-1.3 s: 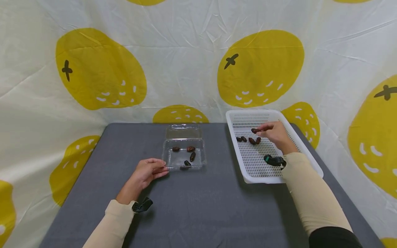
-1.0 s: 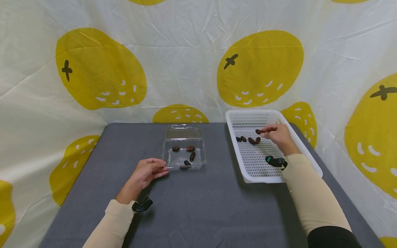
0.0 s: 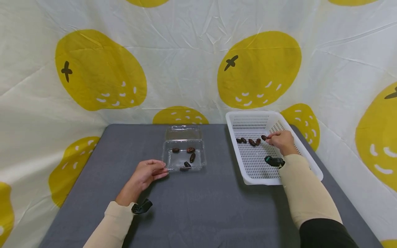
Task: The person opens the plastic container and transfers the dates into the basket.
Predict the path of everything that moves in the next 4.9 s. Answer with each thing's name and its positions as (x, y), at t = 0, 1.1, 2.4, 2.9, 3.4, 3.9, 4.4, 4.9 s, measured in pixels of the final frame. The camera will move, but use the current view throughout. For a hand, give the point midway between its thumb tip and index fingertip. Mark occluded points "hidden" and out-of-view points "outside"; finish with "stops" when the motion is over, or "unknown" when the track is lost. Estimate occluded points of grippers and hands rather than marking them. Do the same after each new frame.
dark brown date: (184, 169) (184, 169) (184, 169) (183, 168) (181, 166) (180, 165) (182, 157) (198, 147)
right hand: (273, 140) (258, 133) (192, 145) (185, 165) (186, 168) (182, 164) (185, 156) (201, 146)

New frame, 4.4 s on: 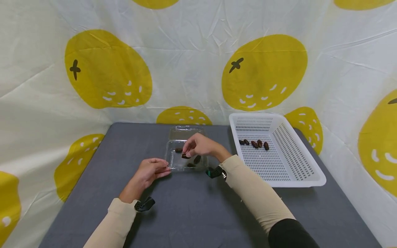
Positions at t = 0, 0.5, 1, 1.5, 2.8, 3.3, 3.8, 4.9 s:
dark brown date: (185, 156) (201, 147) (219, 143) (230, 140) (245, 139) (244, 142) (244, 145) (247, 154)
right hand: (188, 155) (205, 145) (223, 142) (234, 140) (250, 139) (248, 142) (247, 143) (249, 139)

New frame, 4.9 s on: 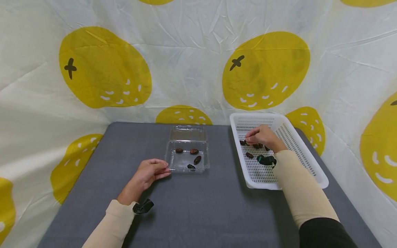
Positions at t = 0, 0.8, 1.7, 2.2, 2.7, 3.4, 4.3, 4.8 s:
dark brown date: (179, 150) (179, 150) (177, 150) (179, 154) (181, 148) (204, 136) (230, 133) (240, 134)
right hand: (250, 139) (215, 132) (180, 150) (181, 155) (183, 150) (206, 138) (233, 136) (243, 137)

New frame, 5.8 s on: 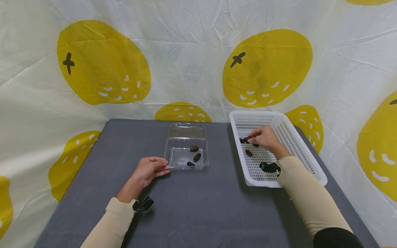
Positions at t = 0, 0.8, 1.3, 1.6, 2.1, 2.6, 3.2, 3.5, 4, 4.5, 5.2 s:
dark brown date: (247, 138) (249, 142) (250, 148) stops
blackish date: (191, 164) (191, 164) (191, 164) (191, 164) (191, 164) (191, 164) (189, 163) (188, 163) (188, 160) (198, 153) (222, 142)
right hand: (253, 139) (254, 143) (255, 142) (251, 135) (223, 130) (191, 154) (192, 164) (192, 163) (190, 160) (199, 151) (225, 141)

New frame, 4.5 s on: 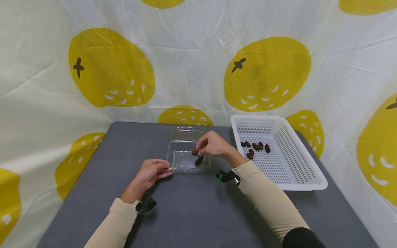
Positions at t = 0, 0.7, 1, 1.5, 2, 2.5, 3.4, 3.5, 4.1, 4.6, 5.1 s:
blackish date: (200, 155) (224, 144) (233, 143) (247, 144) (256, 144) (260, 148) (258, 152) (260, 157) stops
right hand: (201, 154) (226, 143) (236, 142) (250, 142) (259, 143) (264, 146) (263, 149) (263, 149) (248, 138) (219, 142) (201, 154)

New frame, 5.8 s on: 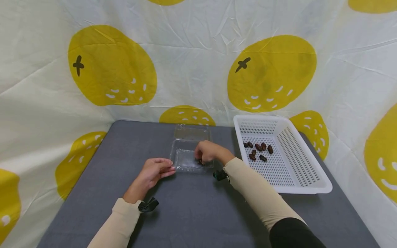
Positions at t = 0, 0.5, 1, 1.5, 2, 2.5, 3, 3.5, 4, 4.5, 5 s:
dark brown date: (201, 161) (196, 158) (197, 153) (209, 147) (223, 144) (239, 142) (250, 144) (259, 145) (264, 148) (267, 150) (269, 151)
right hand: (203, 162) (200, 160) (201, 156) (213, 149) (228, 146) (243, 145) (255, 146) (263, 148) (269, 150) (272, 151) (274, 153)

